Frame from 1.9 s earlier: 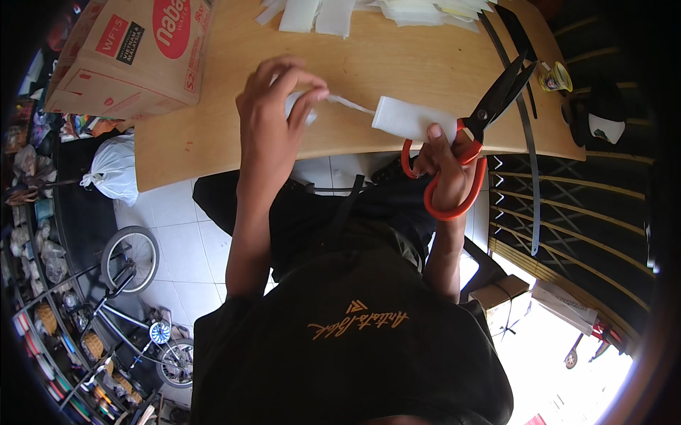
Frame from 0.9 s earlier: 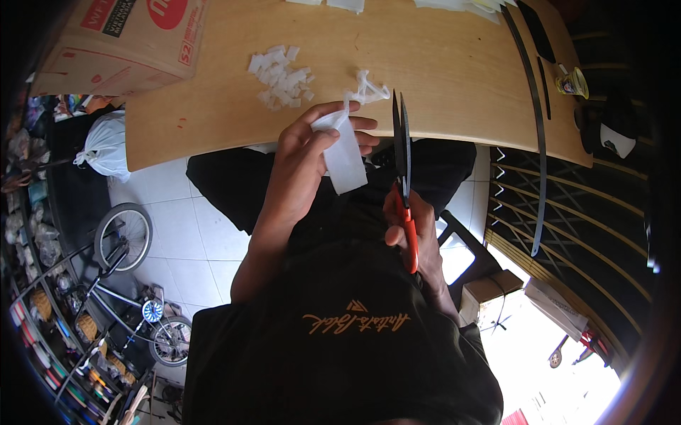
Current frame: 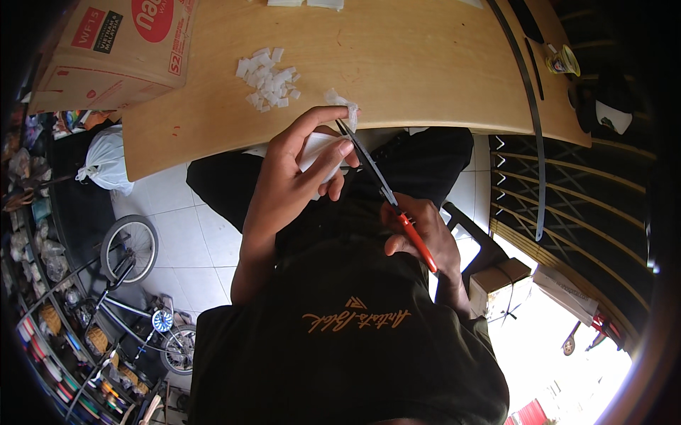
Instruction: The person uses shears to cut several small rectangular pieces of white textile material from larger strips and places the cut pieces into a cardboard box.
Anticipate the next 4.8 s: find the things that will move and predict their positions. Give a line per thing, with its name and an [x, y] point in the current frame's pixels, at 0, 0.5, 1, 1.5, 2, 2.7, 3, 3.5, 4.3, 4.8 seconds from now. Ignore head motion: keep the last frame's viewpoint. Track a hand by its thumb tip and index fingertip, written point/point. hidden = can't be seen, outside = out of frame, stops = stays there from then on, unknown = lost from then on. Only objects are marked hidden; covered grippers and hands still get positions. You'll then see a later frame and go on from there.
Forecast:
orange-handled shears: [387, 194] [394, 199] [403, 200] [401, 192] [395, 172] [390, 157] [385, 163] [382, 165] [435, 116] [432, 103]
white rectangular textile piece: [318, 157] [311, 160] [314, 165] [312, 163] [201, 163] hidden hidden [286, 110] [338, 139] [354, 180]
frayed white textile strand: [344, 104] [349, 116] [355, 133] [346, 140] [251, 110] [70, 40] hidden hidden hidden hidden
left hand: [349, 145]/[350, 120] [343, 160]/[348, 127] [349, 157]/[350, 164] [343, 155]/[350, 153] [267, 181]/[266, 84] unknown
right hand: [378, 259]/[394, 221] [383, 249]/[405, 222] [404, 249]/[411, 231] [407, 228]/[408, 235] [418, 212]/[395, 221] [403, 179]/[393, 203] [396, 183]/[390, 208] [396, 223]/[390, 210] [391, 150]/[387, 153] [382, 142]/[374, 143]

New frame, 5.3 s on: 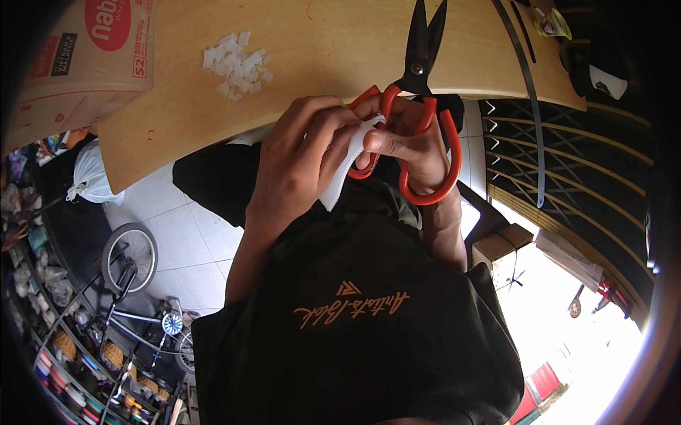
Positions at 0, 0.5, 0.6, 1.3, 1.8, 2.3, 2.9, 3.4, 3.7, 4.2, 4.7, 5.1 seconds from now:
orange-handled shears: [417, 70] [427, 76] [424, 77] [399, 80] [439, 56] [466, 54] [487, 65] [504, 86] [510, 102] [510, 111] [482, 92] [475, 82]
white rectangular textile piece: [349, 157] [342, 164] [342, 167] [355, 175] [335, 135] [367, 122] [393, 97] [413, 112] [425, 119] [430, 123] [404, 119] [342, 89]
frayed white textile strand: hidden hidden hidden hidden [349, 172] [287, 172] [165, 154] [270, 106] [322, 96] [309, 21] hidden hidden
left hand: [347, 128]/[350, 116] [331, 121]/[327, 109] [340, 126]/[338, 113] [348, 167]/[357, 151] [331, 180]/[338, 167] [244, 171]/[253, 177] [122, 180]/[119, 168] [252, 106]/[251, 75] [314, 79]/[317, 62] [294, 9]/outside unknown
right hand: [357, 135]/[355, 120] [355, 145]/[363, 115] [353, 145]/[363, 116] [355, 140]/[356, 143] [376, 114]/[387, 107] [404, 97]/[417, 94] [434, 92]/[439, 92] [447, 106]/[458, 108] [457, 116]/[465, 118] [460, 124]/[467, 121] [438, 114]/[447, 110] [397, 89]/[409, 90]

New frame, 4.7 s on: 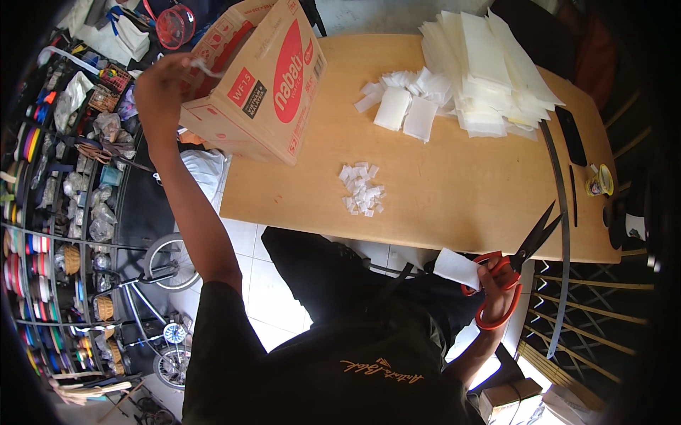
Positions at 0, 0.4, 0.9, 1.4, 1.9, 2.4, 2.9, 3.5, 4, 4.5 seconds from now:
orange-handled shears: [520, 256] [511, 250] [473, 256] [427, 293] [418, 280] [418, 278] [415, 282] [414, 262] [424, 262] [429, 250]
white rectangular textile piece: [459, 268] [425, 237] [392, 219] [390, 215] [390, 214] [388, 215] [394, 224] [395, 223] [404, 222] [411, 223]
left hand: [188, 61]/[187, 57] [340, 179]/[343, 159] [396, 224]/[395, 220] [397, 225]/[394, 220] [392, 232]/[388, 223] [385, 226]/[382, 221] [387, 226]/[385, 224] [390, 217]/[390, 218] [402, 216]/[401, 220] [411, 217]/[409, 223]
right hand: [484, 270]/[491, 268] [458, 247]/[467, 249] [414, 251]/[430, 256] [392, 335]/[421, 310] [389, 313]/[421, 299] [393, 307]/[427, 307] [386, 331]/[416, 304] [388, 288]/[418, 290] [398, 293]/[430, 292] [410, 286]/[434, 285]

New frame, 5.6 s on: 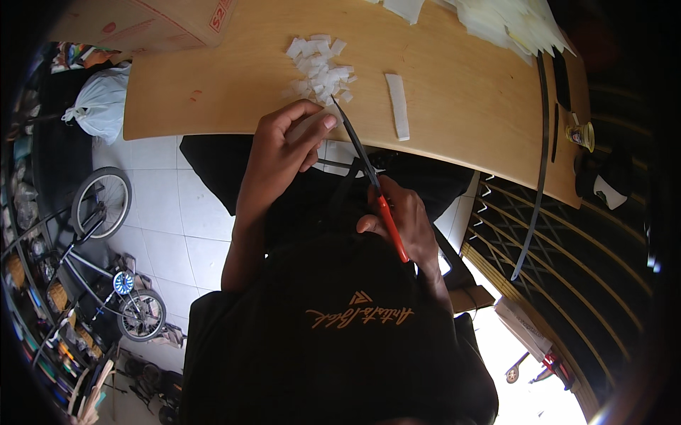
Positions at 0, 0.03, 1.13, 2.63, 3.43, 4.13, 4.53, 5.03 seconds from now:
orange-handled shears: [372, 176] [371, 176] [368, 161] [366, 164] [360, 163] [369, 163] [363, 178] [356, 158]
white rectangular textile piece: [313, 123] [311, 122] [304, 117] [310, 119] [302, 116] [317, 106] [321, 111] [316, 114]
left hand: [335, 118]/[329, 131] [332, 115]/[327, 129] [323, 109]/[323, 122] [318, 109]/[319, 111] [320, 109]/[317, 102] [310, 104]/[315, 97] [314, 107]/[314, 96] [315, 107]/[316, 98]
right hand: [348, 233]/[381, 201] [348, 233]/[381, 201] [347, 213]/[380, 200] [345, 209]/[380, 198] [338, 206]/[375, 190] [348, 214]/[381, 195] [337, 236]/[372, 202] [338, 194]/[374, 185]

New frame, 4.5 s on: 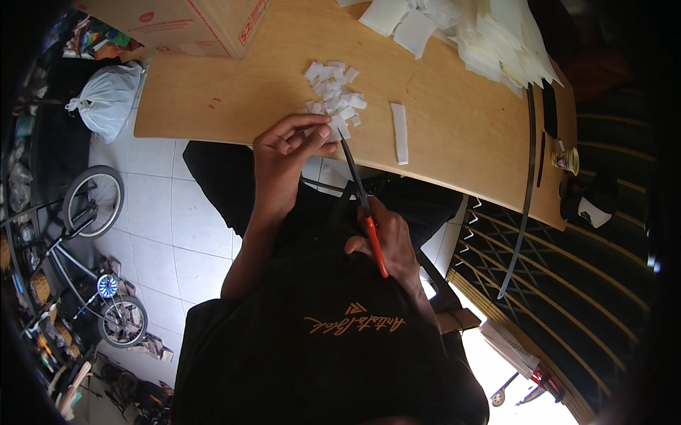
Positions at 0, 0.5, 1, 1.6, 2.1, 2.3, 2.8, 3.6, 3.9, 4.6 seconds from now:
orange-handled shears: [363, 198] [358, 179] [364, 179] [359, 189] [357, 178] [362, 177] [363, 195] [372, 191] [397, 197] [436, 200]
left hand: [326, 128]/[326, 118] [327, 128]/[327, 120] [324, 127]/[325, 117] [331, 133]/[329, 120] [327, 130]/[324, 119] [326, 129]/[325, 118] [323, 128]/[322, 118] [320, 124]/[316, 118] [325, 130]/[318, 122] [396, 136]/[395, 127]
right hand: [337, 250]/[369, 221] [339, 211]/[372, 205] [343, 216]/[375, 211] [333, 234]/[366, 207] [335, 211]/[370, 205] [338, 213]/[372, 206] [337, 248]/[364, 216] [350, 232]/[370, 214] [383, 234]/[384, 222] [424, 218]/[408, 222]

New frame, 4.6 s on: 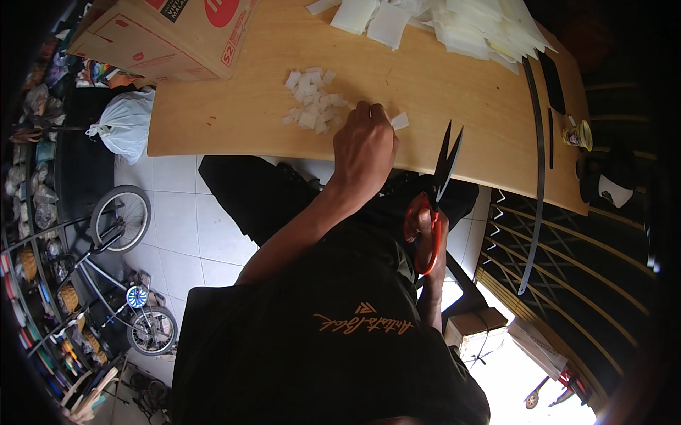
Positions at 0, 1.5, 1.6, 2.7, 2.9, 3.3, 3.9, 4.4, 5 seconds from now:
orange-handled shears: [436, 191] [361, 181] [362, 181] [355, 178] [358, 176] [363, 193] [351, 177] [366, 190] [353, 180]
narrow white textile strip: [396, 122] [301, 147] [302, 146] [301, 139] [305, 134] [311, 129] [307, 136] [314, 130] [315, 132]
left hand: [386, 130]/[383, 122] [320, 136]/[319, 136] [321, 136]/[319, 134] [316, 131]/[318, 125] [312, 131]/[315, 123] [310, 129]/[309, 122] [313, 133]/[313, 127] [308, 133]/[310, 121] [315, 139]/[312, 125]
right hand: [423, 210]/[412, 217] [344, 214]/[376, 209] [343, 216]/[377, 210] [338, 209]/[371, 208] [340, 208]/[373, 208] [337, 251]/[368, 215] [332, 212]/[365, 202] [340, 246]/[371, 213] [333, 219]/[367, 207]

